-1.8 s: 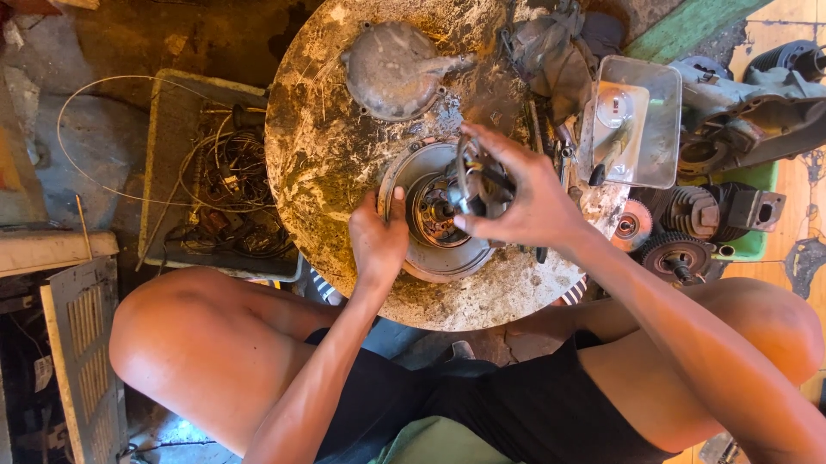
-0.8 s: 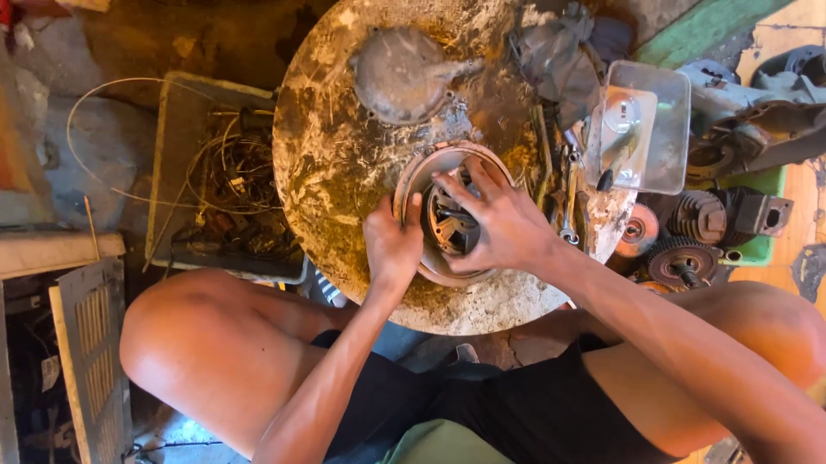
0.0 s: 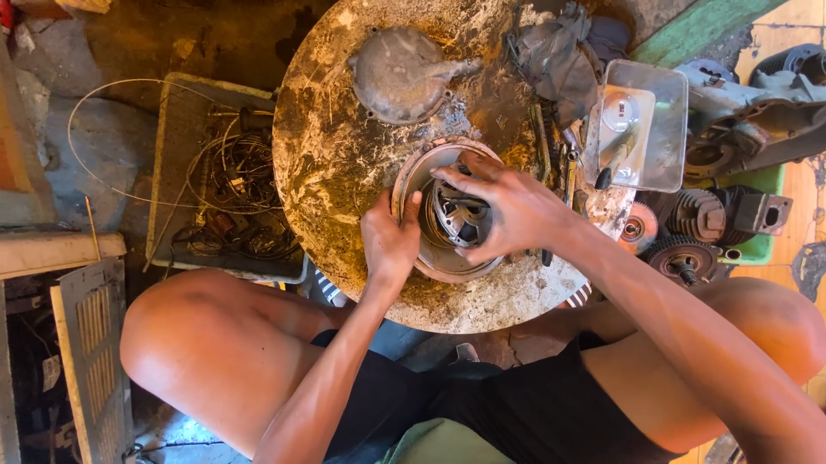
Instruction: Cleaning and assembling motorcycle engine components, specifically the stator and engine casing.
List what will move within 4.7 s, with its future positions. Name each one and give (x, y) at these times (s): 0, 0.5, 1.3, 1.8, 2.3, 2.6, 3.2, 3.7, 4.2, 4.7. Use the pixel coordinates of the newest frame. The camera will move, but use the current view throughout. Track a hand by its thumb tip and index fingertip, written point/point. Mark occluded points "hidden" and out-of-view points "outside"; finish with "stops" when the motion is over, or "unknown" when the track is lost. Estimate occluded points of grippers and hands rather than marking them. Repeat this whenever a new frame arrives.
stator plate with copper coils: (461, 210) (464, 207) (468, 210) (495, 207) (540, 193) (562, 203) (591, 211) (547, 198) (525, 198) (491, 208)
finned metal flywheel: (450, 210) (453, 205) (457, 205) (444, 202) (442, 205) (434, 197) stops
left hand: (421, 194)/(408, 190) (420, 197)/(402, 186) (423, 192)/(417, 192) (406, 197)/(402, 196) (405, 190)/(380, 195) (397, 193)/(392, 212) (401, 198)/(369, 199) (473, 196)/(501, 209) (470, 189)/(489, 198) (445, 206)/(459, 190)
right hand: (464, 263)/(436, 173) (469, 258)/(439, 163) (470, 265)/(443, 170) (489, 259)/(463, 167) (570, 193)/(512, 135) (623, 185)/(490, 139) (695, 194)/(551, 142) (629, 148)/(562, 136) (581, 160)/(550, 167) (543, 179)/(517, 154)

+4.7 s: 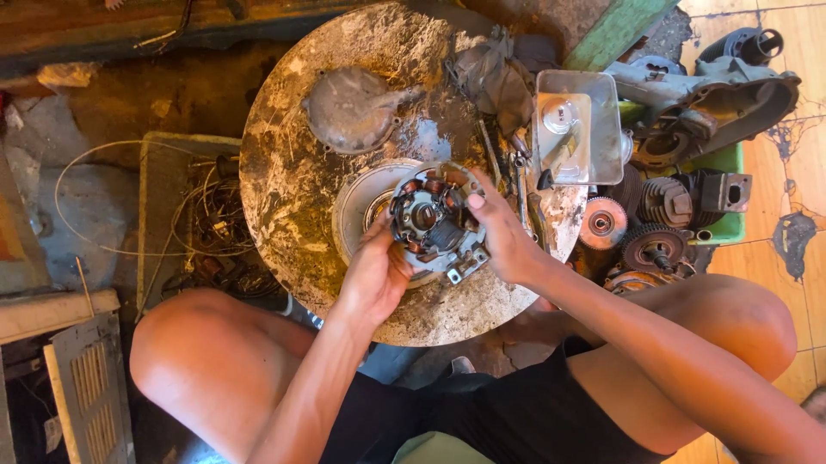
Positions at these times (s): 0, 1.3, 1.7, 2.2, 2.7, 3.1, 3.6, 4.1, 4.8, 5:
stator plate with copper coils: (438, 220) (484, 229) (598, 212) (806, 194) (680, 213) (614, 193) (595, 187) (600, 187) (618, 195) (618, 195)
left hand: (396, 224)/(410, 207) (446, 219)/(449, 199) (568, 202)/(560, 172) (760, 169)/(768, 169) (644, 194)/(643, 189) (581, 186)/(578, 182) (569, 183)/(565, 180) (569, 191)/(564, 182) (715, 276)/(755, 269) (583, 298)/(611, 288)
right hand: (470, 188)/(456, 168) (529, 213)/(508, 231) (655, 198)/(617, 203) outside (724, 224)/(714, 220) (651, 192)/(643, 187) (620, 187)/(616, 181) (632, 184)/(627, 179) (803, 116)/(791, 104) (683, 160)/(674, 134)

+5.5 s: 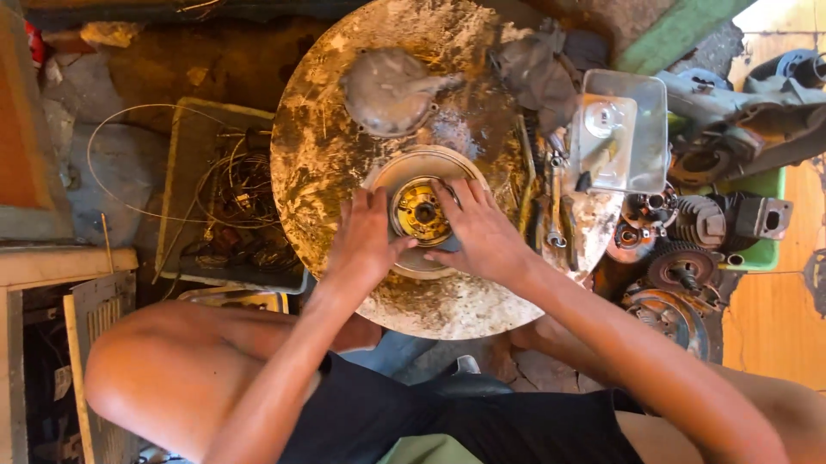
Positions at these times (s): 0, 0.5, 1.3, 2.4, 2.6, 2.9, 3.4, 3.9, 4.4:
finned metal flywheel: (425, 211) (425, 212) (426, 212) (453, 199) (450, 193) (440, 182) (415, 163) (407, 156) (425, 149)
left hand: (410, 243)/(384, 193) (405, 218)/(382, 187) (469, 275)/(446, 216) (476, 253)/(462, 224) (472, 245)/(456, 213) (450, 243)/(436, 194) (421, 206)/(426, 162) (416, 166)/(410, 159) (436, 149)/(430, 134)
right hand: (433, 258)/(435, 186) (422, 253)/(432, 172) (466, 187)/(477, 191) (465, 174)/(482, 166) (450, 162)/(472, 163) (453, 148)/(450, 129) (447, 148)/(446, 118) (441, 177)/(443, 136) (531, 208)/(515, 155)

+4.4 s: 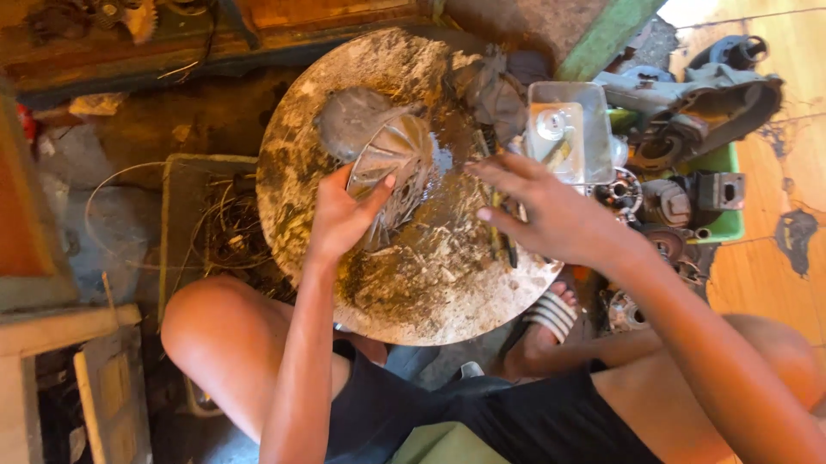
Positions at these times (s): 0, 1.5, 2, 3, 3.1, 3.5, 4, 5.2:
finned metal flywheel: (391, 174) (447, 172) (415, 174) (375, 187) (377, 186) (372, 185) (396, 181) (391, 183)
slim metal wrench: hidden (518, 189) (522, 209) (399, 222) (398, 222) (396, 218) (424, 212) (458, 221)
left hand: (397, 173)/(392, 161) (451, 207)/(449, 179) (414, 204)/(410, 173) (382, 212)/(374, 194) (383, 213)/(376, 191) (376, 208)/(372, 190) (396, 213)/(393, 188) (394, 217)/(390, 193)
right hand: (483, 213)/(464, 169) (516, 233)/(532, 229) (534, 247)/(533, 231) (406, 264)/(409, 227) (403, 263)/(407, 227) (405, 264)/(405, 230) (444, 220)/(428, 208) (456, 222)/(460, 234)

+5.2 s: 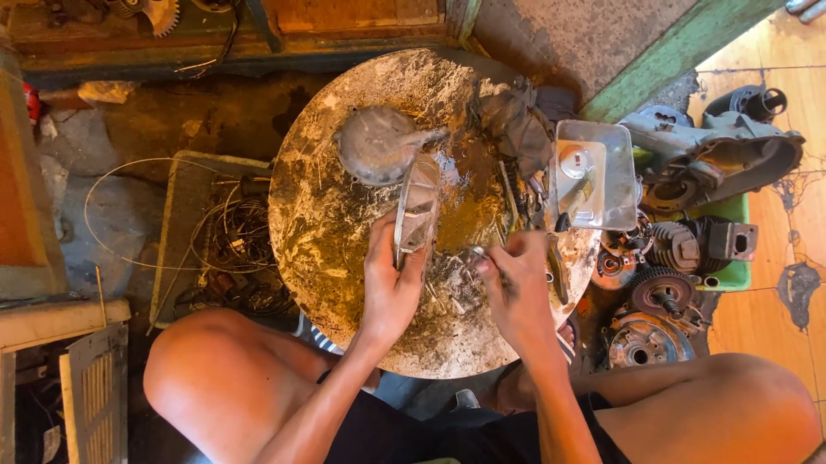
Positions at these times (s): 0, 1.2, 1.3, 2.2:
slim metal wrench: (488, 262) (438, 272) (437, 272) (438, 264)
right hand: (481, 257)/(481, 269) (440, 291)/(418, 295) (438, 289)/(417, 296) (464, 281)/(444, 257)

